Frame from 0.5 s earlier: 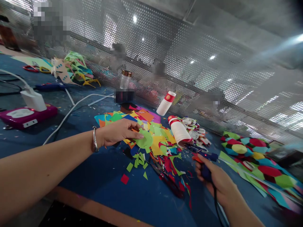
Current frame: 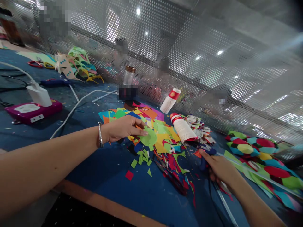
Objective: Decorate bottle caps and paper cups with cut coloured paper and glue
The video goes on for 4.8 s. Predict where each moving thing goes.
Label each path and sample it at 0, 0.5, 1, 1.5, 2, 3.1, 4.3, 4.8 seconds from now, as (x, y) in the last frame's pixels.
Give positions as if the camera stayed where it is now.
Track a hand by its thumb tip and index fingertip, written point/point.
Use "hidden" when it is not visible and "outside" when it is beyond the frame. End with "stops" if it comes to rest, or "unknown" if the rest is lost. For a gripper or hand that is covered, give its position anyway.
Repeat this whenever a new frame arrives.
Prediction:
white round cap with green paper backing: (149, 137) (146, 128) (144, 126) (144, 127) (145, 127) (148, 149) (146, 130) (150, 141)
small green paper strip: (134, 163) (134, 163) (133, 165) (135, 163) (135, 164) (158, 143) (150, 152) (163, 141)
left hand: (152, 135)/(148, 134) (147, 127)/(146, 124) (144, 126)/(143, 122) (144, 127)/(143, 123) (145, 127)/(144, 123) (151, 144)/(156, 139) (145, 126)/(144, 126) (152, 138)/(154, 127)
right hand: (198, 151)/(209, 166) (147, 165)/(145, 165) (137, 165)/(135, 164) (137, 164)/(135, 161) (141, 165)/(136, 165) (159, 143)/(159, 143) (154, 149)/(153, 153) (164, 137)/(164, 139)

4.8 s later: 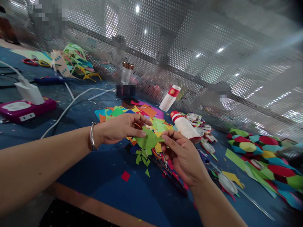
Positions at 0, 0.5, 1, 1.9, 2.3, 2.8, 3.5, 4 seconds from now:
white round cap with green paper backing: (147, 139) (151, 141) (150, 141) (150, 143) (150, 143) (150, 142) (152, 132) (150, 128)
left hand: (149, 136)/(152, 125) (151, 141)/(153, 128) (150, 141)/(153, 128) (149, 144)/(154, 131) (150, 144)/(153, 131) (150, 143)/(154, 127) (148, 136)/(145, 129) (145, 127)/(143, 124)

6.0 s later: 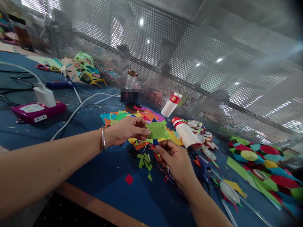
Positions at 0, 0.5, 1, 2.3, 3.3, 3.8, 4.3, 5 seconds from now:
white round cap with green paper backing: (157, 130) (156, 131) (157, 132) (158, 126) (160, 128) (159, 124) (158, 119) (159, 129)
left hand: (152, 133)/(148, 129) (152, 133)/(148, 129) (153, 134)/(149, 130) (149, 128)/(153, 127) (157, 129)/(151, 131) (156, 127)/(150, 127) (153, 121)/(147, 121) (158, 133)/(149, 131)
right hand: (155, 144)/(156, 148) (155, 145)/(157, 149) (156, 144)/(159, 150) (161, 140)/(159, 151) (160, 141)/(160, 150) (160, 142)/(160, 149) (160, 141)/(159, 149) (163, 140)/(162, 143)

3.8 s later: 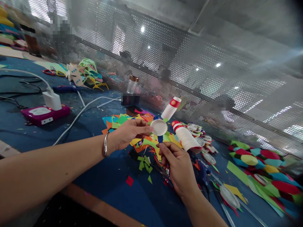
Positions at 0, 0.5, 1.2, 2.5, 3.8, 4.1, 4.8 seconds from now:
white round cap with green paper backing: (159, 127) (157, 122) (158, 132) (137, 170) (135, 168) (135, 168) (136, 166)
clear ballpoint pen: (227, 214) (227, 214) (227, 214) (227, 214) (195, 203) (185, 200) (156, 158)
left hand: (155, 130)/(150, 130) (153, 124)/(148, 124) (158, 135)/(149, 134) (130, 199)/(137, 203) (128, 193)/(137, 187) (131, 199)/(140, 186) (132, 211)/(147, 174)
right hand: (160, 144)/(159, 152) (160, 144)/(159, 152) (163, 142)/(162, 146) (194, 170)/(195, 175) unknown

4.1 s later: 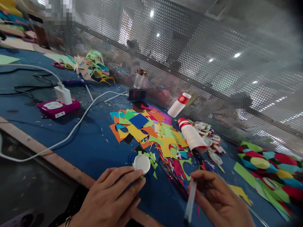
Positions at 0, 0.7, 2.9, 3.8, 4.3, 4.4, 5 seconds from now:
clear ballpoint pen: (191, 201) (163, 156) hidden hidden hidden (193, 143) (159, 155)
white cap with coloured paper trim: hidden (191, 122) (201, 124) (197, 113) (195, 123) stops
left hand: (137, 193)/(146, 182) (138, 202)/(153, 171) (138, 195)/(148, 174) (136, 191)/(148, 174) (133, 195)/(149, 174) (136, 203)/(149, 174) (141, 208)/(150, 172)
right hand: (188, 183)/(186, 177) (159, 153)/(155, 161) (203, 126)/(206, 124) (204, 117)/(205, 119) unknown

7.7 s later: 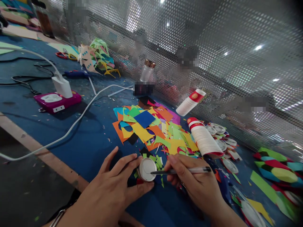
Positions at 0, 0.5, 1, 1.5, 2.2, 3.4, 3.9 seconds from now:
clear ballpoint pen: (181, 171) (182, 169) (178, 170) (176, 173) (178, 177) (179, 173) (178, 174)
left hand: (144, 226)/(157, 184) (140, 220)/(155, 184) (138, 212)/(155, 183) (142, 224)/(158, 184) (143, 226)/(157, 183) (143, 222)/(156, 183) (142, 222)/(156, 183)
right hand: (170, 158)/(165, 174) (171, 155)/(166, 169) (167, 158)/(163, 173) (165, 161)/(163, 179) (167, 164)/(167, 183) (168, 162)/(166, 180) (166, 162)/(166, 179)

